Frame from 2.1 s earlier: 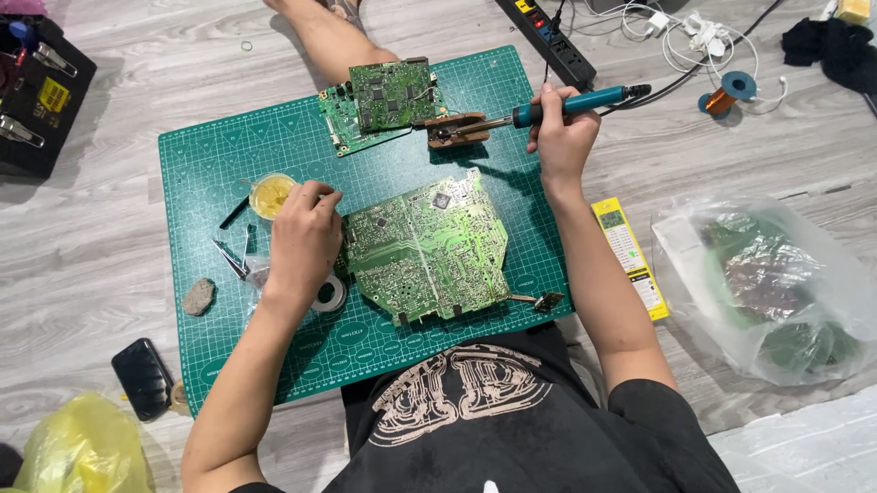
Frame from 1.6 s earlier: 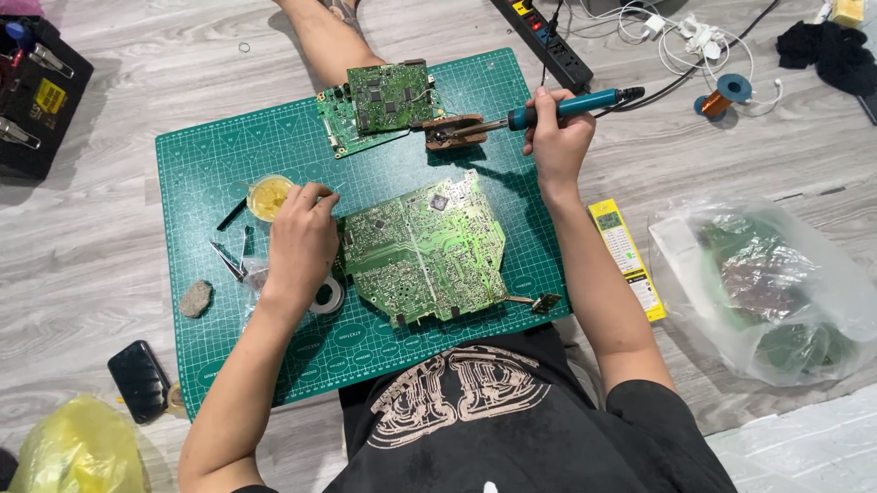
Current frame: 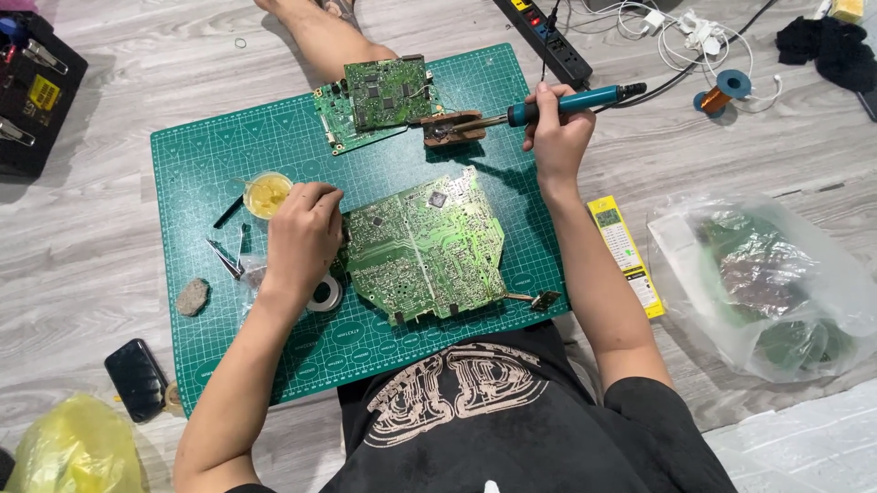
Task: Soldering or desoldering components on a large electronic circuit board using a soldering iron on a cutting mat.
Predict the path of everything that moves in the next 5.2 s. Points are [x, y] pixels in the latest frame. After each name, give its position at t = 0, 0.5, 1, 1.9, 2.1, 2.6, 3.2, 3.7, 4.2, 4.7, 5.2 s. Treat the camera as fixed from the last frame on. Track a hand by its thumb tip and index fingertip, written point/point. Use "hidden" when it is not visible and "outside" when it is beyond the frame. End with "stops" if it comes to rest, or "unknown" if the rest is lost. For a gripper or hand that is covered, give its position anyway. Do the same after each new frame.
left hand: [336, 203]/[338, 193] [330, 198]/[343, 179] [330, 200]/[341, 178] [331, 196]/[341, 188] [332, 199]/[343, 192] [334, 202]/[347, 195] [340, 204]/[351, 200] [340, 204]/[353, 204] [342, 202]/[351, 203] [344, 205]/[351, 209] [337, 202]/[342, 206]

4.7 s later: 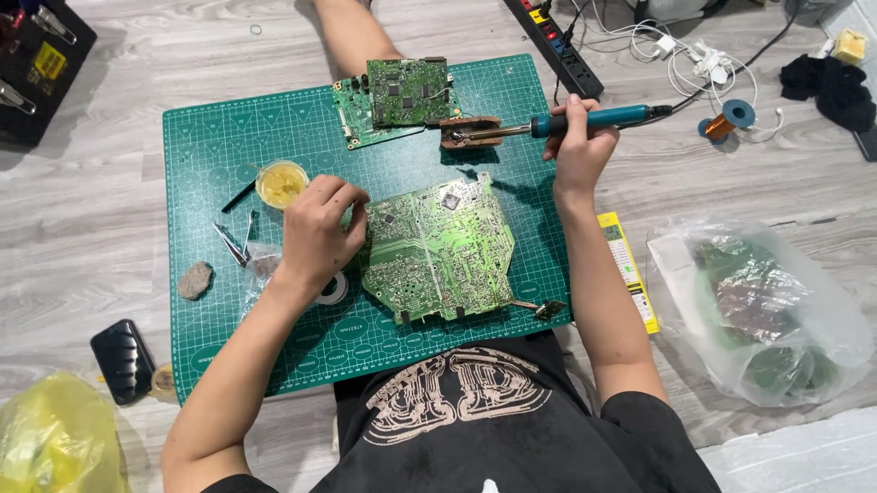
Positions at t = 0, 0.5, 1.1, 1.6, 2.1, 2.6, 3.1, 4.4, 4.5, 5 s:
teal-handled soldering iron: [554, 125] [549, 124] [553, 124] [554, 123] [558, 120] [558, 118] [558, 121] [535, 136] stops
left hand: [359, 197]/[366, 201] [352, 193]/[357, 198] [345, 194]/[351, 197] [347, 194]/[352, 196] [346, 195]/[353, 196] [346, 194]/[352, 196] [340, 207]/[351, 191] [346, 215]/[360, 211] stops
right hand: [576, 97]/[554, 116] [569, 97]/[550, 114] [574, 96]/[556, 112] [575, 97]/[555, 115] [587, 94]/[561, 107] [584, 92]/[559, 106] [588, 99]/[566, 113] [548, 106]/[537, 127] stops

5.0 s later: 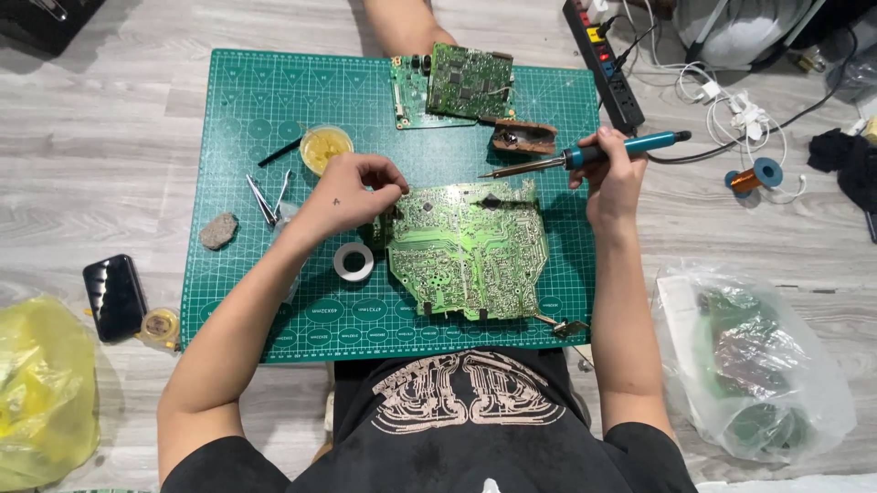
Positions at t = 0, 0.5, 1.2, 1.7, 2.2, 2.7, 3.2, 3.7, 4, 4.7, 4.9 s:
teal-handled soldering iron: [586, 156] [584, 153] [580, 158] [571, 165] stops
right hand: [606, 130]/[592, 145] [606, 127]/[587, 143] [600, 136]/[587, 148] [583, 142]/[569, 152] stops

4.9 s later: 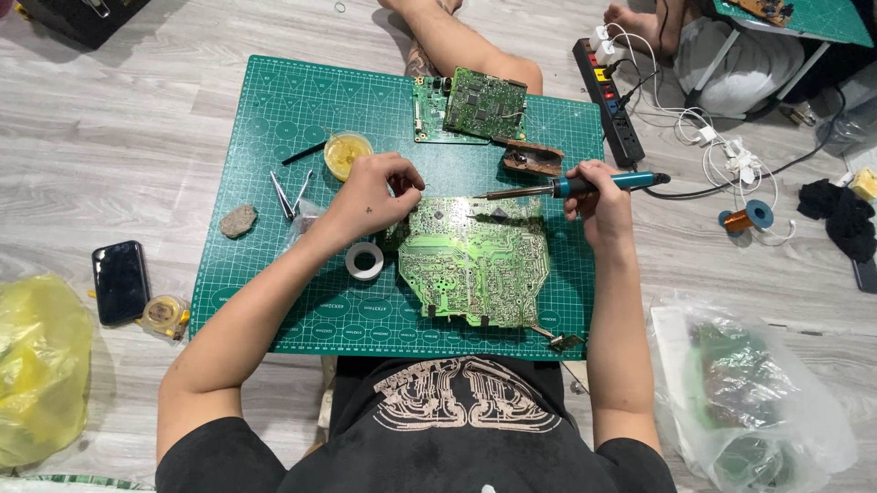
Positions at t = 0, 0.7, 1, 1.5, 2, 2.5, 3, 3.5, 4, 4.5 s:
left hand: [408, 191]/[417, 192] [409, 191]/[419, 192] [412, 190]/[421, 189] [424, 181]/[430, 177] [436, 195]/[438, 198] [434, 186]/[434, 196] stops
right hand: [586, 162]/[573, 175] [588, 162]/[573, 175] [590, 163]/[575, 172] [575, 179]/[562, 180] stops

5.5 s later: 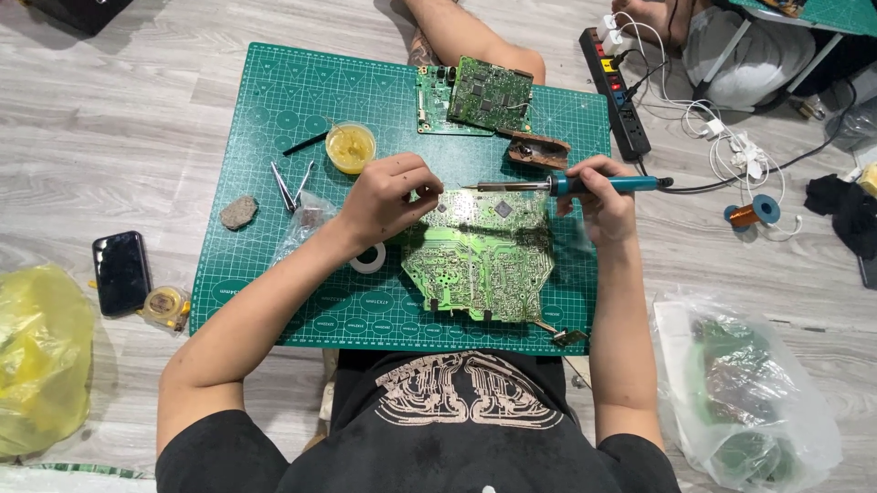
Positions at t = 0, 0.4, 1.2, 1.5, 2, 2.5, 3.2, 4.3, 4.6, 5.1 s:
teal-handled soldering iron: [570, 185] [587, 178] [627, 168] [628, 173] [632, 174] [630, 177] [634, 179] stops
left hand: [438, 182]/[436, 192] [427, 189]/[426, 186] [412, 182]/[412, 182] [404, 178]/[400, 173] [395, 183]/[394, 179] [394, 188]/[396, 188] [404, 183]/[410, 186] [529, 442]/[556, 442] [538, 473]/[533, 482] [524, 470]/[530, 472]
right hand: [586, 172]/[569, 173] [608, 176]/[593, 167] [668, 150]/[636, 158] [675, 153]/[637, 167] [677, 154]/[639, 169] [674, 156]/[635, 166] [681, 160]/[641, 169] [670, 167]/[643, 179] stops

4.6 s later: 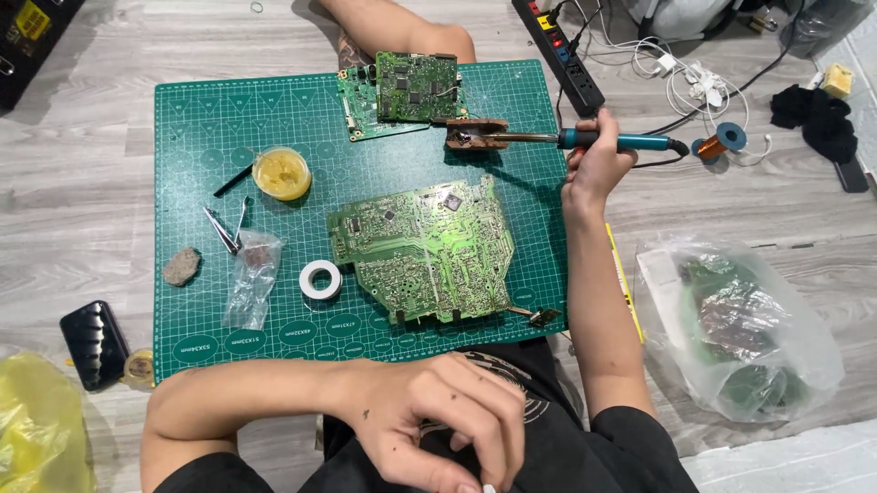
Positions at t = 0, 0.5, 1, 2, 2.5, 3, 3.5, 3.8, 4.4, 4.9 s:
teal-handled soldering iron: [577, 138] [575, 138] [577, 142] [577, 139] [574, 142] [566, 147] [563, 151] [563, 143] stops
left hand: [479, 483]/[479, 491] [470, 479]/[478, 479] outside [491, 412]/[491, 412] [488, 399]/[486, 398] stops
right hand: [611, 112]/[586, 128] [610, 110]/[583, 129] [611, 114]/[581, 133] [606, 112]/[593, 131] [600, 127]/[597, 125] [587, 138]/[589, 120] [580, 136]/[586, 119] [585, 112]/[587, 117] [558, 119]/[568, 124] [571, 113]/[576, 120]

